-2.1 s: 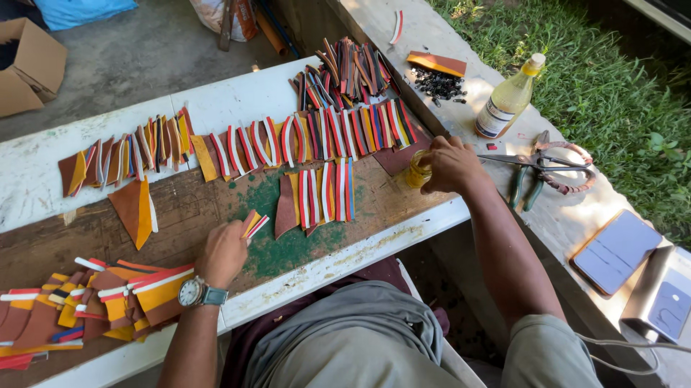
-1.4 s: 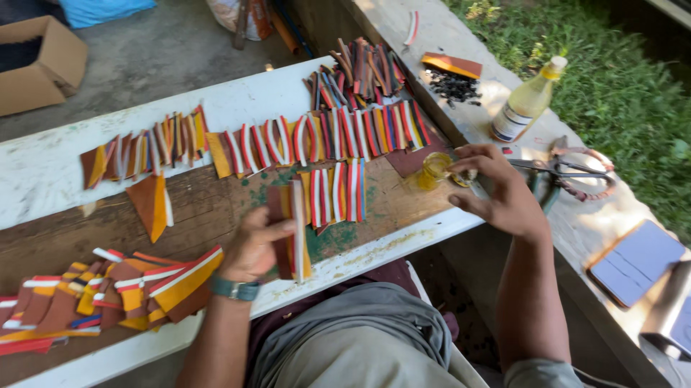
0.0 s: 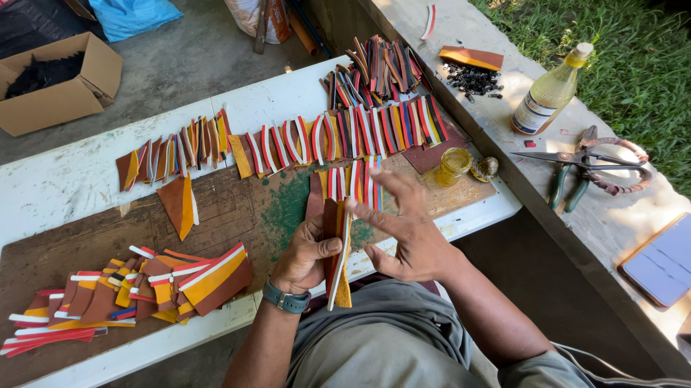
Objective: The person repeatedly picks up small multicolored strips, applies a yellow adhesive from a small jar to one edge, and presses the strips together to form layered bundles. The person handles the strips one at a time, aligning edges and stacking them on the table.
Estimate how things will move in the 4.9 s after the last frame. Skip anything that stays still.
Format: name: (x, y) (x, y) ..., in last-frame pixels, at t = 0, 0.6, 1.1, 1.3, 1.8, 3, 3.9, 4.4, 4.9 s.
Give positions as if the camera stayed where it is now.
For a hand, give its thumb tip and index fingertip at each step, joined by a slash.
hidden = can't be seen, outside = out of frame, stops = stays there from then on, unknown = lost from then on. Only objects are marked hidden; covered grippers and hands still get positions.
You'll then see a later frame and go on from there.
rectangular brown, yellow, red and white strip bundle: (338, 251) (332, 250) (331, 243) (333, 245) (328, 242) (331, 217) (338, 235) (332, 231) (332, 229)
left hand: (337, 243)/(344, 225) (333, 241)/(338, 221) (331, 232)/(334, 215) (335, 235)/(337, 216) (329, 232)/(329, 212) (331, 212)/(323, 196) (338, 240)/(341, 217) (331, 239)/(336, 219) (332, 235)/(334, 216)
right hand: (371, 253)/(355, 209) (365, 251)/(356, 207) (360, 272)/(344, 233) (362, 251)/(353, 211) (355, 276)/(344, 237) (467, 198)/(476, 148) (368, 277)/(352, 228) (367, 272)/(355, 230) (370, 286)/(356, 237)

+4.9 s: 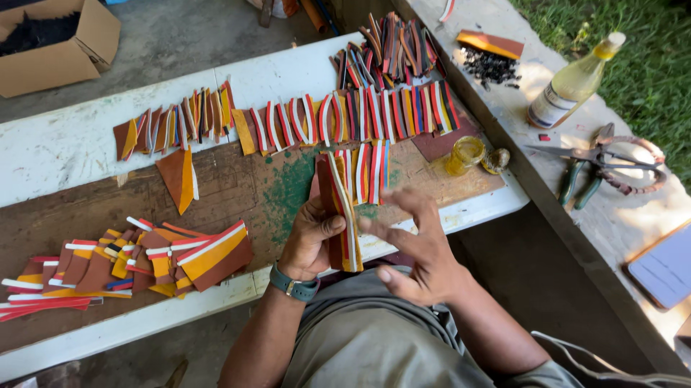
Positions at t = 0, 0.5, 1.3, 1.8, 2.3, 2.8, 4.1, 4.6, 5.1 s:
rectangular brown, yellow, red and white strip bundle: (339, 212) (336, 209) (328, 201) (333, 194) (316, 187) (319, 191) (341, 187) (337, 189) (329, 188)
left hand: (339, 219)/(342, 200) (339, 216)/(341, 194) (333, 203)/(331, 189) (346, 214)/(341, 190) (324, 207)/(320, 186) (327, 211)/(323, 188) (350, 211)/(348, 189) (348, 211)/(345, 187) (339, 211)/(339, 185)
right hand: (380, 273)/(367, 222) (369, 274)/(362, 232) (364, 268)/(371, 236) (365, 242)/(369, 198) (477, 166)/(478, 145) (476, 173)/(458, 155) (399, 258)/(383, 231) (370, 263)/(377, 236) (380, 293)/(371, 255)

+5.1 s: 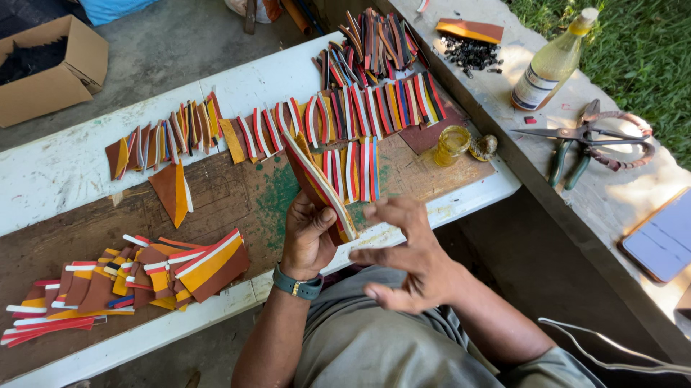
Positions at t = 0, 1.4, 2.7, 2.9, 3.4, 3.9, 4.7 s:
rectangular brown, yellow, red and white strip bundle: (318, 189) (331, 213) (344, 229) (339, 234) (293, 197) (310, 184) (307, 179)
pointed brown, yellow, red and white strip bundle: (172, 192) (172, 192) (172, 192) (172, 192) (172, 192) (172, 192) (173, 175)
left hand: (329, 211)/(328, 185) (339, 235)/(340, 206) (338, 241)/(345, 218) (336, 247)/(348, 218) (301, 208)/(292, 185) (318, 200)/(294, 177) (202, 194)/(190, 194)
right hand: (371, 290)/(361, 253) (373, 277)/(356, 233) (373, 271)/(359, 229) (371, 256)/(356, 211) (420, 187)/(422, 158) stops

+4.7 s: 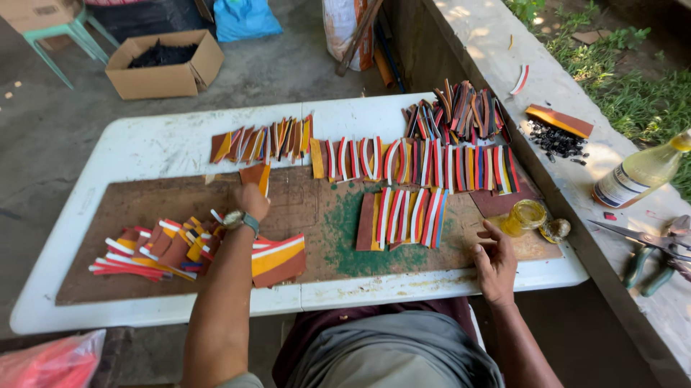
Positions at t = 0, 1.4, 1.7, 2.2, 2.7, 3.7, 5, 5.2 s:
pointed brown, yellow, red and white strip bundle: (256, 178) (501, 243) (494, 241) (483, 242) (491, 244) (485, 240) (395, 239) (373, 249)
left hand: (267, 199)/(257, 196) (410, 231)/(408, 221) (420, 238)/(418, 223) (415, 238)/(418, 228) (415, 238)/(414, 226) (397, 229)/(393, 215) (343, 242)/(338, 245) (330, 252)/(330, 253)
right hand: (477, 245)/(486, 222) (446, 248)/(464, 211) (439, 254)/(458, 217) (421, 253)/(454, 212) (428, 253)/(457, 208) (432, 257)/(483, 220) (537, 238)/(537, 201) (535, 237)/(521, 209)

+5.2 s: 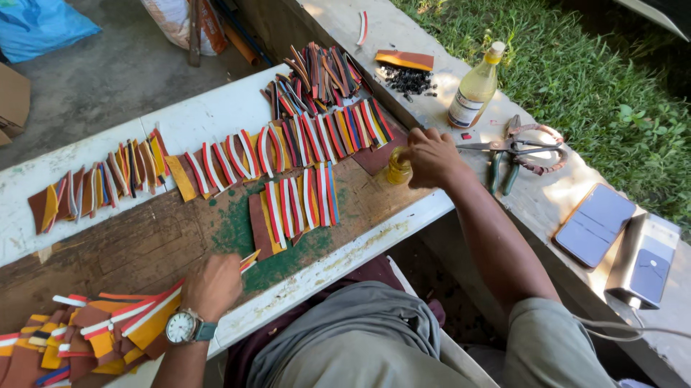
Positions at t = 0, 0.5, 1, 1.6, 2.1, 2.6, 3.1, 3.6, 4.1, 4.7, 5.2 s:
pointed brown, yellow, red and white strip bundle: (247, 262) (230, 254) (226, 263) (291, 266) (294, 272) (291, 271) (294, 273) (294, 270) (290, 269) (276, 270) (280, 275)
small glass jar of yellow adhesive: (398, 167) (398, 167) (398, 167) (398, 167) (398, 167) (398, 167) (398, 167) (398, 167) (398, 167) (355, 187) (352, 189)
left hand: (232, 269)/(233, 270) (219, 263)/(217, 269) (233, 254)/(204, 274) (280, 244)/(288, 227) (287, 251)/(293, 236) (284, 248)/(289, 232) (286, 253)/(290, 236) (286, 254)/(289, 240) (282, 254)/(285, 242) (262, 256)/(261, 241) (269, 259)/(271, 248)
right hand: (416, 185)/(398, 163) (409, 184)/(396, 165) (425, 186)/(403, 170) (372, 277)/(347, 235) (323, 268)/(299, 220) (323, 280)/(303, 237) (319, 283)/(296, 235) (315, 287)/(299, 246) (360, 220)/(355, 192) (356, 204)/(353, 165) (378, 194)/(353, 190)

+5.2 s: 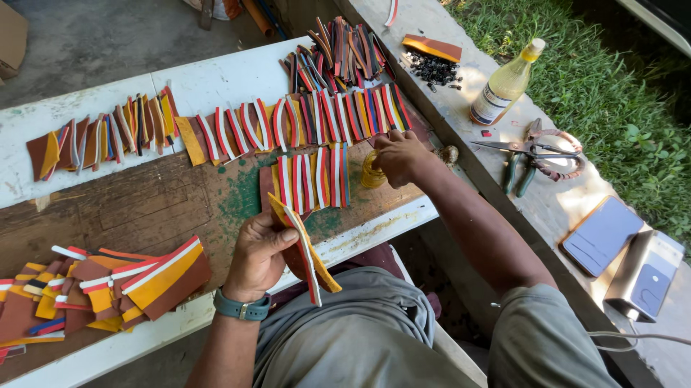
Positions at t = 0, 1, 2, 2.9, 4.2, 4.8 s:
pointed brown, yellow, red and white strip bundle: (302, 249) (326, 248) (312, 226) (310, 231) (297, 211) (280, 209)
left hand: (292, 232)/(294, 221) (322, 224)/(331, 208) (313, 223)/(311, 200) (310, 231)/(311, 214) (296, 205)/(289, 188) (291, 215)/(289, 201)
right hand: (399, 177)/(372, 172) (364, 250)/(347, 203) (342, 258)/(347, 203) (351, 280)/(324, 234) (342, 227)/(359, 185) (404, 185)/(377, 168)

